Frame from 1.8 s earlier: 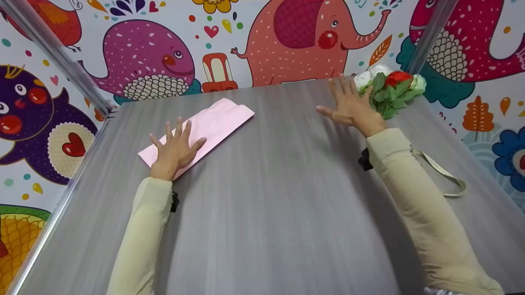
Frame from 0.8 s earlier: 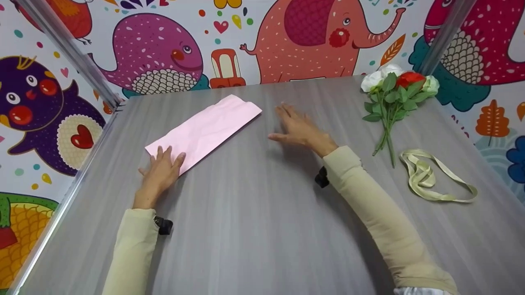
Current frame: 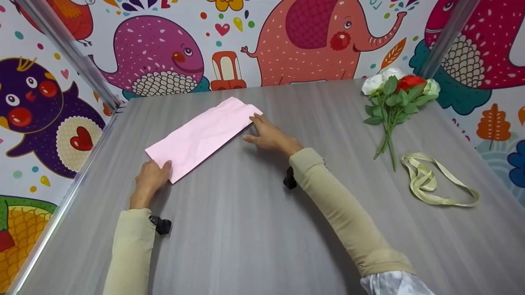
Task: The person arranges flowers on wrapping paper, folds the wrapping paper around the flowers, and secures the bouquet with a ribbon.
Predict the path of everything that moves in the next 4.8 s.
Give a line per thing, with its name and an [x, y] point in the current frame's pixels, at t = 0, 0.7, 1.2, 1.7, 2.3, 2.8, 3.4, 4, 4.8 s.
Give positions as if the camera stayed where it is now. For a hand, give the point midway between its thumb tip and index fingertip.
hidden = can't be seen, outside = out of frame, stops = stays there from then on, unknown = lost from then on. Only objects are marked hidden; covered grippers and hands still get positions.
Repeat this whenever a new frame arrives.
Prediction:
pink wrapping paper: [207, 135] [207, 135] [209, 139] [214, 140] [224, 142] [234, 140] [251, 129] [261, 135] [281, 151]
left hand: [161, 167] [167, 170] [162, 163] [163, 156] [171, 154] [186, 151] [220, 152] [259, 172] [276, 204]
right hand: [246, 131] [236, 140] unknown

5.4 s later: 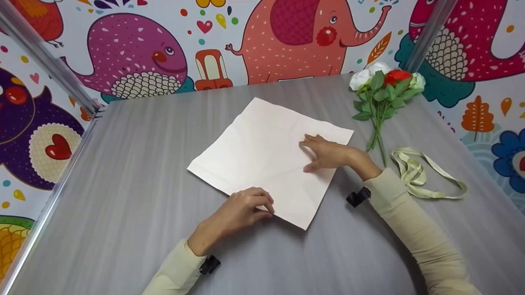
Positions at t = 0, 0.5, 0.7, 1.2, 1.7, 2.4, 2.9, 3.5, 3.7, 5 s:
left hand: [272, 218] [252, 187] [246, 183] [244, 185] unknown
right hand: [302, 160] [304, 165] [304, 165] [305, 168] [307, 171] [331, 138] [360, 127] [377, 131] [376, 134] [375, 135]

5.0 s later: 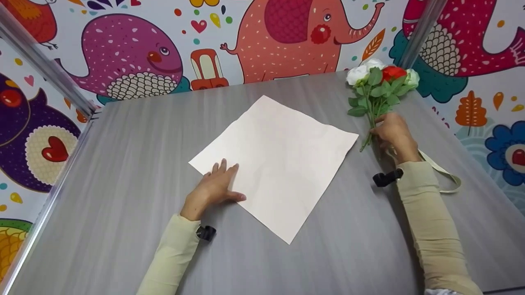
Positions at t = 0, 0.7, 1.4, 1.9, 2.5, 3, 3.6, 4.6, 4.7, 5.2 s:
white rose with leafy stem: [370, 111] [357, 102] [311, 104] [288, 108] [266, 117] [255, 120] stops
right hand: [371, 131] [359, 123] [315, 125] [292, 130] [269, 137] [258, 140] [255, 142] [259, 140] [261, 139] [281, 128]

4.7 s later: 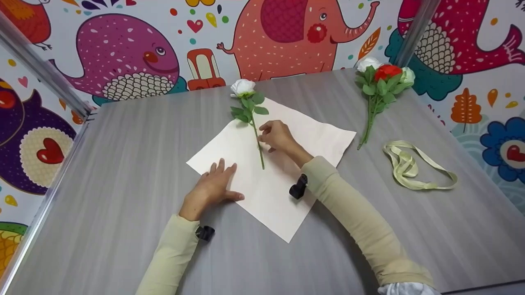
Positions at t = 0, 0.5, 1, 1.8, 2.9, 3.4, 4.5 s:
right hand: [259, 138] [278, 127] [300, 121] [350, 116] [368, 125] [368, 127] [372, 117]

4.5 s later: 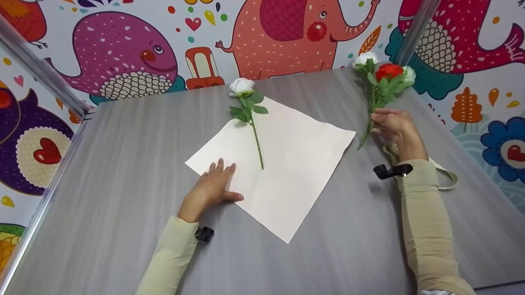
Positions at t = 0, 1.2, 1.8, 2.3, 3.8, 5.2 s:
white rose with leafy stem: [372, 93] [357, 84] [344, 83] [320, 84] [262, 104] [252, 113]
right hand: [372, 117] [356, 113] [344, 116] [324, 118] [268, 135] [259, 147]

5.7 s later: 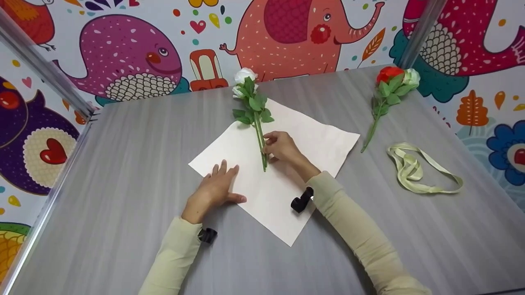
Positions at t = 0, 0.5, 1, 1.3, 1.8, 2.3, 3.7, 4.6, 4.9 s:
right hand: [262, 148] [263, 148] [263, 145] [267, 140] [294, 129] [315, 124] [368, 121] [374, 128] [374, 129]

